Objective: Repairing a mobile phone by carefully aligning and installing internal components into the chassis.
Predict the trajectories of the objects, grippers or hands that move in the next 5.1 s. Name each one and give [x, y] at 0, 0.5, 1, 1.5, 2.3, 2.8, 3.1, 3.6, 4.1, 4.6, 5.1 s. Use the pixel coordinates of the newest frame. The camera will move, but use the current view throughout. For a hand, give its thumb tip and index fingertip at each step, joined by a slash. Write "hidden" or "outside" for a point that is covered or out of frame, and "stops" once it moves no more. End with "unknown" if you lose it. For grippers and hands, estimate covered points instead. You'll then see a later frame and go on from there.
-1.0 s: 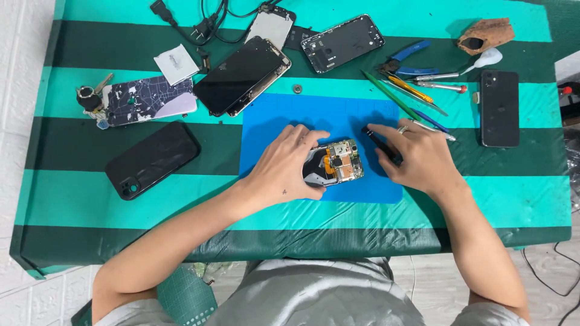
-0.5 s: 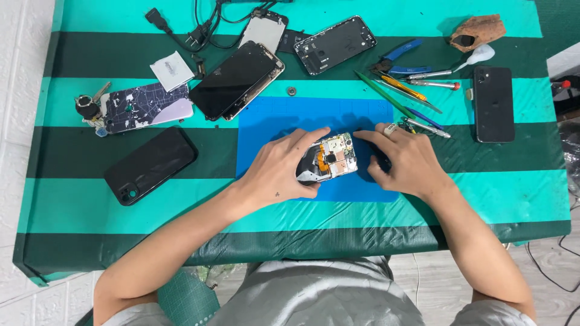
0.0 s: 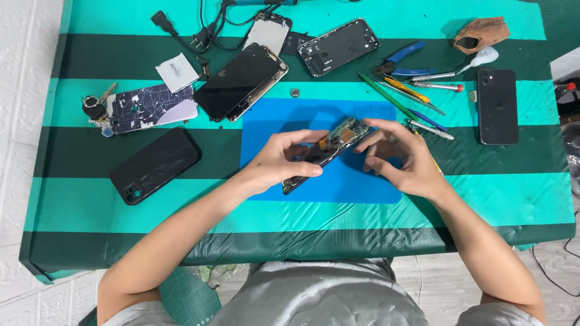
open phone chassis with exposed circuit board: [324, 154] [330, 155] [343, 157] [346, 157] [380, 146] [375, 154] [374, 151] [382, 143] [386, 144] [471, 102] [575, 85]
left hand: [322, 172]/[328, 133] [324, 169]/[331, 134] [336, 192]/[336, 128] [338, 190]/[330, 129] [337, 182]/[317, 119] [334, 189]/[333, 131] [337, 191]/[339, 143] [328, 196]/[331, 125] [256, 105]/[231, 71] [255, 103]/[229, 63] [320, 83]/[307, 50]
right hand: [368, 160]/[362, 121] [352, 172]/[347, 142] [354, 184]/[352, 124] [359, 191]/[356, 127] [391, 186]/[401, 114] [377, 195]/[396, 120] [376, 185]/[386, 116] [399, 176]/[397, 105] [410, 171]/[405, 109] [502, 126]/[500, 75] outside

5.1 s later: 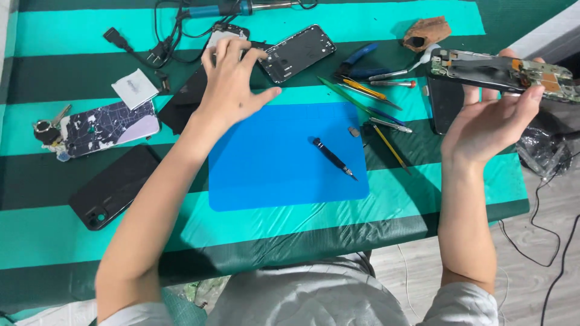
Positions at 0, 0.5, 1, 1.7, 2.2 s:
open phone chassis with exposed circuit board: [501, 74] [496, 76] [496, 78] [464, 84] [387, 109]
black phone rear housing with metal fittings: [296, 54] [298, 50] [291, 27] [283, 122] [301, 122]
left hand: [280, 88]/[263, 57] [285, 83]/[268, 67] [270, 27]/[250, 2] [290, 157]/[276, 87] [299, 162]/[296, 104]
right hand: [533, 94]/[534, 62] [528, 91]/[521, 60] [529, 93]/[516, 62] [489, 102]/[498, 61] [387, 131]/[410, 82]

